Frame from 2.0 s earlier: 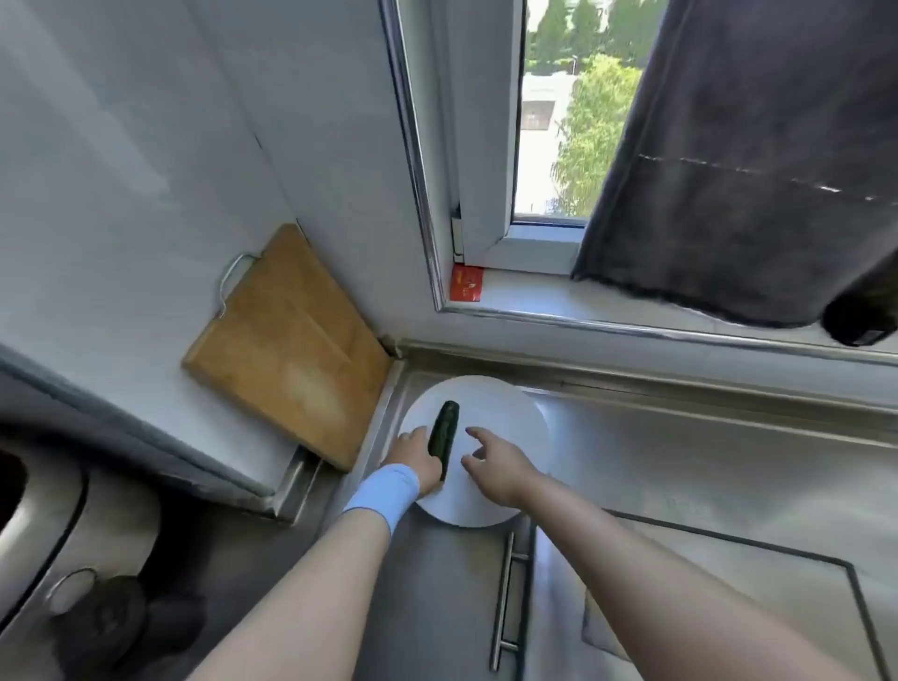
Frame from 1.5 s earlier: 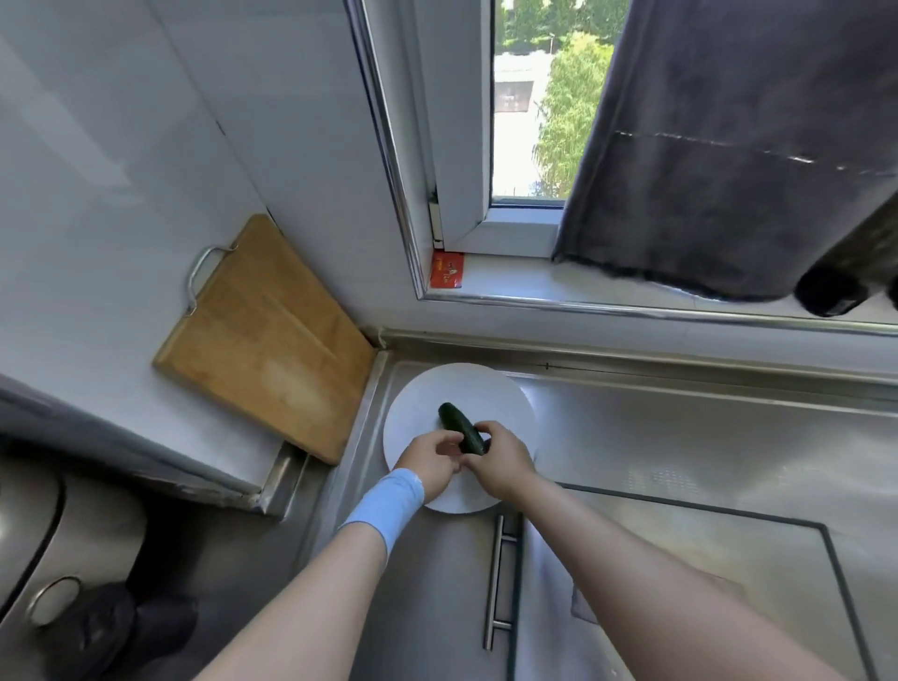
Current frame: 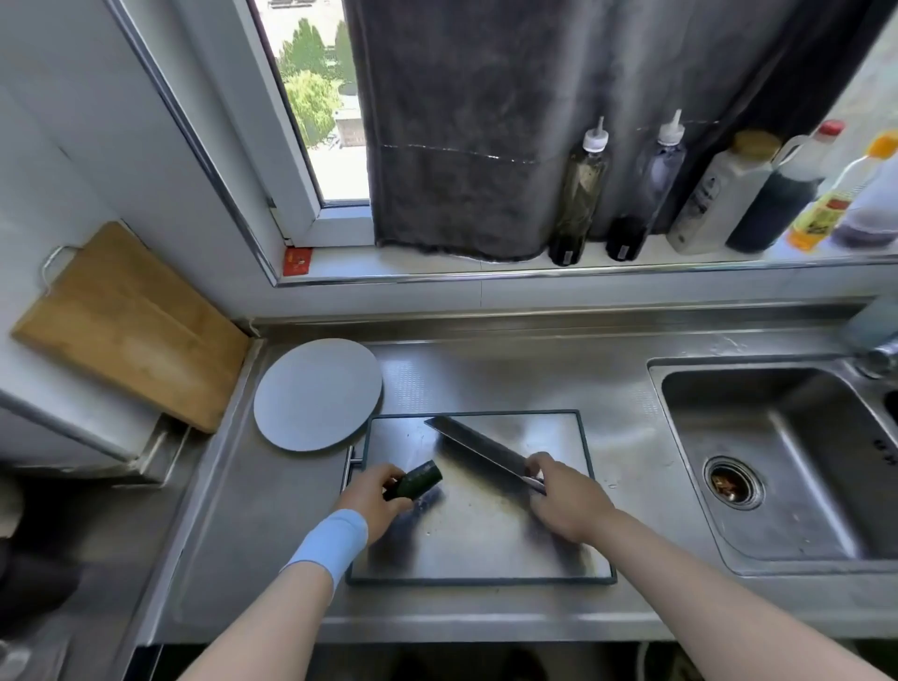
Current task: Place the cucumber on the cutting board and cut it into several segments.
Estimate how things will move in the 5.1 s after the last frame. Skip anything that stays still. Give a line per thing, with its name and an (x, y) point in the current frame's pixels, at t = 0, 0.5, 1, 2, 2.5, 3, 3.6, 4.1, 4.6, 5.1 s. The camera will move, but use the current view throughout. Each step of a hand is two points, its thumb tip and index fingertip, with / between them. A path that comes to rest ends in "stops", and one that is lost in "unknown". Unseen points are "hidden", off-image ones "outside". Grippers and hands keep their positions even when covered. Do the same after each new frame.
dark green cucumber: (415, 482) (443, 478) (440, 474) (448, 471) (448, 476) (453, 467) (454, 463) (462, 451) stops
steel cleaver: (480, 447) (451, 428) (451, 425) (414, 414) (414, 433) (407, 428) (413, 417) (420, 426) (417, 439) (406, 432)
left hand: (411, 503)/(410, 482) (440, 493)/(438, 471) (423, 500)/(423, 477) (440, 494)/(437, 480) (414, 472)/(425, 464) (441, 490)/(439, 472) (441, 486)/(438, 466) (427, 485)/(415, 478) (415, 492)/(437, 468) (427, 489)/(433, 476)
right hand: (537, 495)/(529, 467) (515, 473)/(499, 483) (503, 484)/(485, 481) (478, 466)/(474, 478) (483, 489)/(479, 496) (487, 500)/(479, 494) (468, 482)/(472, 490) (472, 475)/(475, 490) (478, 489)/(480, 497) (473, 484)/(465, 487)

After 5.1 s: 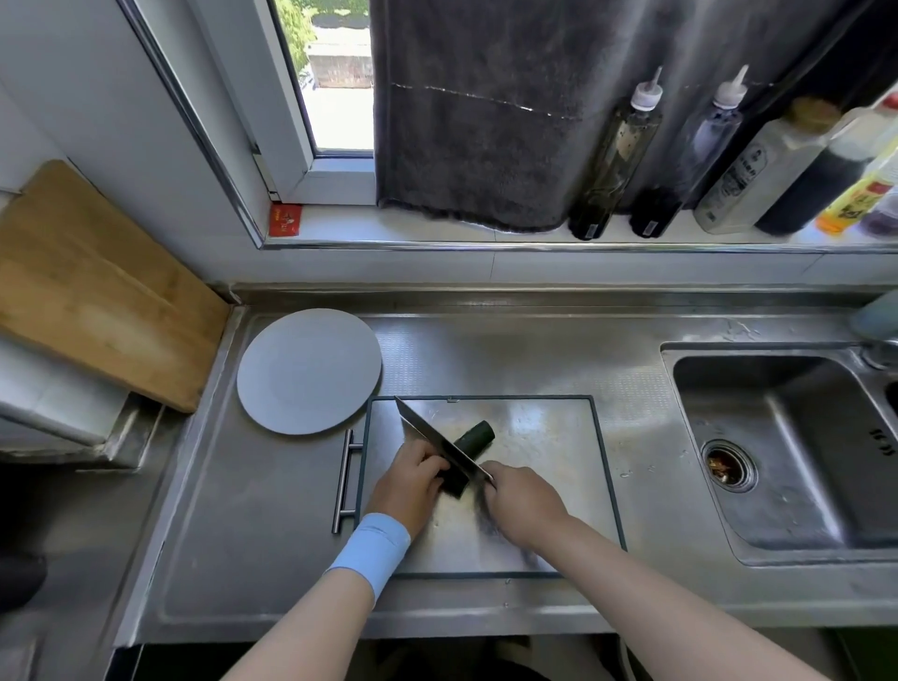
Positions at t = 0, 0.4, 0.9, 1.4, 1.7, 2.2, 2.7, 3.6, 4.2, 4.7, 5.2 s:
steel cleaver: (439, 440) (439, 436) (438, 438) (439, 439) (436, 433) (432, 442) (420, 441) (435, 452) (421, 441) (445, 434) (442, 409)
short cucumber segment: (455, 476) (457, 471) (454, 470) (452, 469) (451, 468) (450, 471) (447, 470) (447, 472) (448, 471) (451, 471) (405, 445)
left hand: (436, 480)/(444, 467) (440, 498)/(452, 477) (442, 491)/(453, 476) (445, 492)/(453, 472) (444, 486)/(451, 472) (447, 488)/(453, 473) (444, 481)/(450, 471) (443, 490)/(450, 474) (439, 483)/(449, 473) (447, 484)/(453, 469) (400, 445)/(400, 431)
right hand: (489, 478)/(479, 479) (487, 479)/(487, 486) (483, 481)/(485, 487) (485, 480)/(484, 485) (481, 471)/(478, 482) (483, 478)/(486, 493) (489, 483)/(479, 481) (486, 488)/(491, 500) (471, 481)/(472, 487) (488, 475)/(495, 493) (485, 451)/(488, 467)

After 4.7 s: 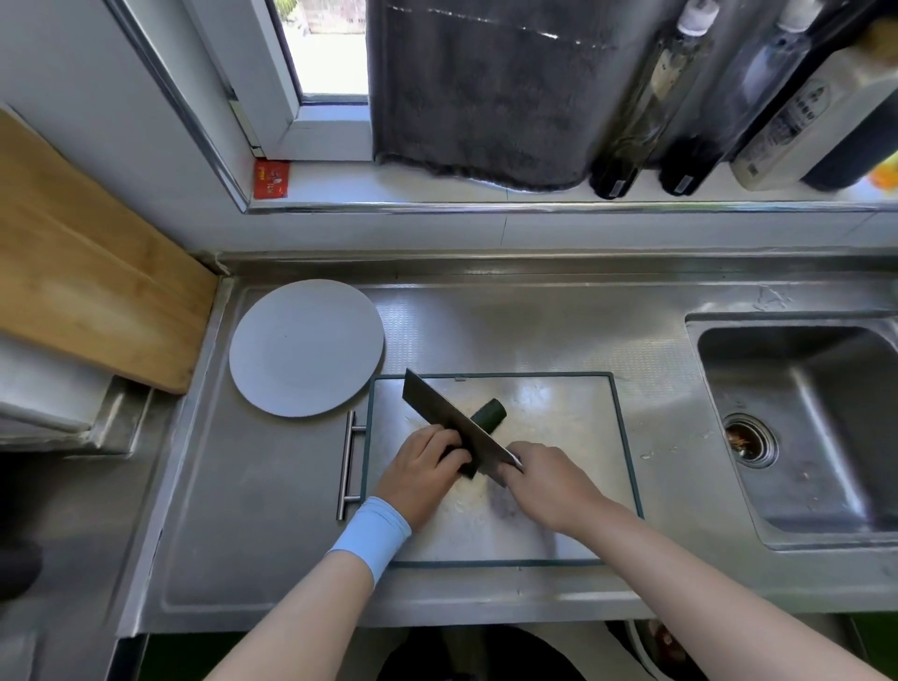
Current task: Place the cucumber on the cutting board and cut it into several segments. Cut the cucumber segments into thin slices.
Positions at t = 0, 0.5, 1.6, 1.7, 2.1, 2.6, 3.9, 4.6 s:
dark green cucumber: (488, 417) (488, 417) (488, 417) (488, 417) (488, 417) (499, 435) (503, 444) (498, 450)
steel cleaver: (455, 420) (451, 393) (453, 380) (451, 383) (484, 386) (526, 405) (495, 417) (490, 423)
short cucumber segment: (462, 458) (411, 430) (408, 404) stops
short cucumber segment: hidden (456, 439) (441, 472) (430, 460) (416, 429) (403, 432) stops
left hand: (457, 470)/(464, 455) (406, 429)/(405, 414) (431, 472)/(444, 453) (421, 462)/(430, 443) (429, 438)/(423, 421) (487, 442)/(491, 415) (489, 466)/(498, 452) (488, 463)/(496, 451)
right hand: (502, 464)/(509, 482) (499, 439)/(502, 457) (496, 430)/(494, 445) (494, 433)/(492, 447) (525, 435)/(526, 454) (568, 448)/(564, 464) (539, 466)/(532, 469) (541, 468)/(539, 484)

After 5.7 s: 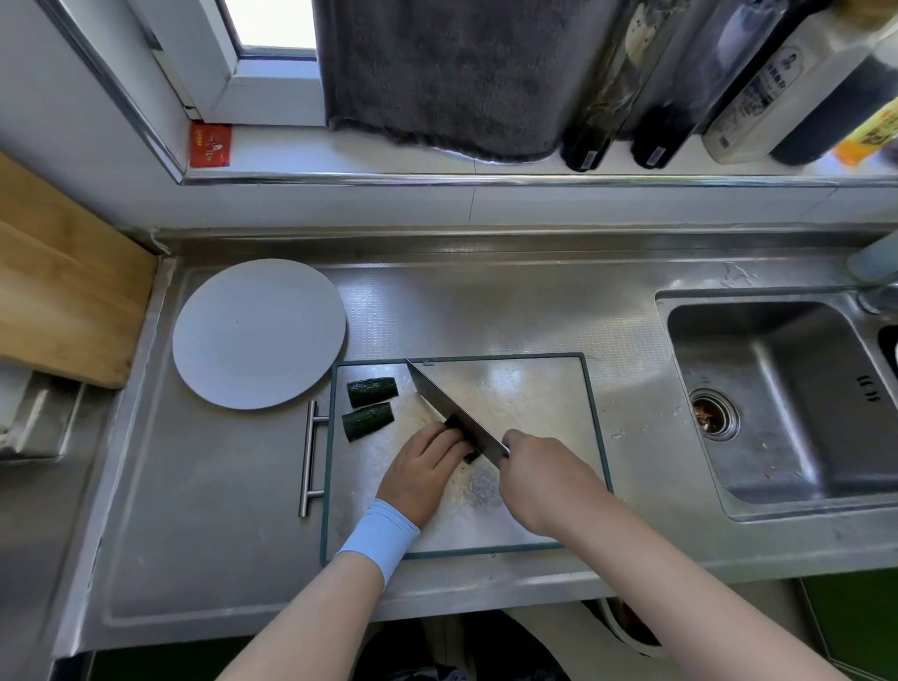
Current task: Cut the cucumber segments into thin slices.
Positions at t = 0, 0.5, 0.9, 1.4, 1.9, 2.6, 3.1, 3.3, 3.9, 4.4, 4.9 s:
dark green cucumber: (464, 441) (464, 438) (465, 436) (481, 423) (481, 423) (487, 437) (483, 449) (473, 451) (484, 457) stops
steel cleaver: (453, 413) (450, 413) (445, 407) (447, 404) (512, 348) (517, 374) (535, 416) (534, 434) (489, 444) (488, 451) (482, 456)
short cucumber segment: hidden hidden hidden (463, 436) (452, 413) (430, 377) stops
left hand: (456, 448)/(464, 439) (454, 449)/(463, 439) (456, 450)/(464, 439) (459, 457)/(468, 439) (436, 432)/(457, 405) (462, 435)/(502, 410) (484, 445)/(485, 442) (470, 443)/(462, 433) (472, 468)/(476, 440) (481, 469)/(486, 448) (484, 471)/(495, 452)
right hand: (514, 460)/(510, 466) (501, 458)/(504, 470) (494, 456)/(498, 468) (494, 450)/(500, 463) (552, 400)/(553, 421) (558, 421)/(561, 441) (582, 454)/(599, 477) (580, 469)/(590, 489) (541, 489)/(534, 483) (543, 490)/(527, 488) (551, 505)/(536, 501)

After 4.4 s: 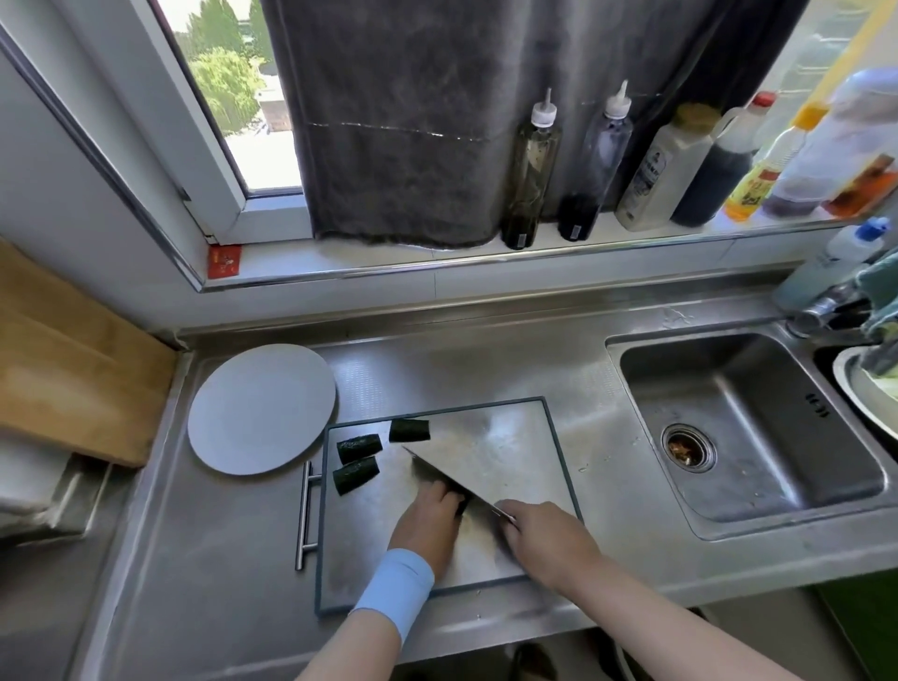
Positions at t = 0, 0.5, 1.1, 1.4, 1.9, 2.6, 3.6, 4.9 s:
steel cleaver: (456, 486) (449, 489) (459, 489) (444, 476) (476, 507) (440, 476) stops
right hand: (506, 515)/(494, 517) (512, 527)/(501, 526) (518, 524)/(511, 535) (495, 511)/(489, 511) (535, 545)/(523, 543) (493, 511)/(486, 511) (487, 513)/(479, 511) (485, 513)/(479, 518)

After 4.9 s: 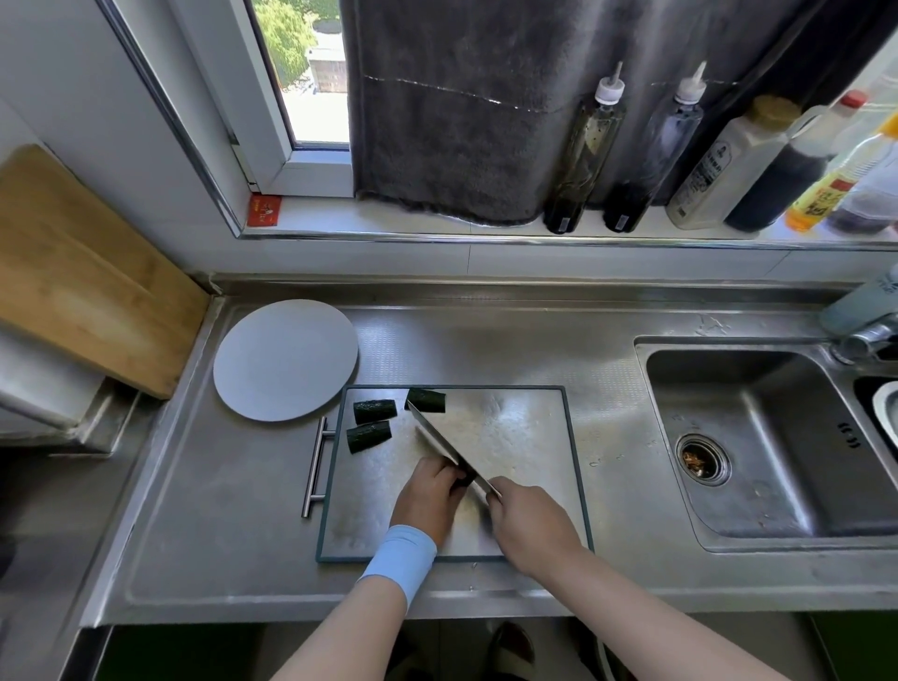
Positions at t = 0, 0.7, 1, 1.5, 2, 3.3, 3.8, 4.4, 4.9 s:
right hand: (493, 490)/(486, 494) (495, 497)/(488, 495) (491, 490)/(484, 493) (499, 505)/(492, 505) (487, 489)/(480, 495) (494, 507)/(488, 515) (484, 492)/(479, 496) (493, 507)/(489, 517) (483, 497)/(479, 499)

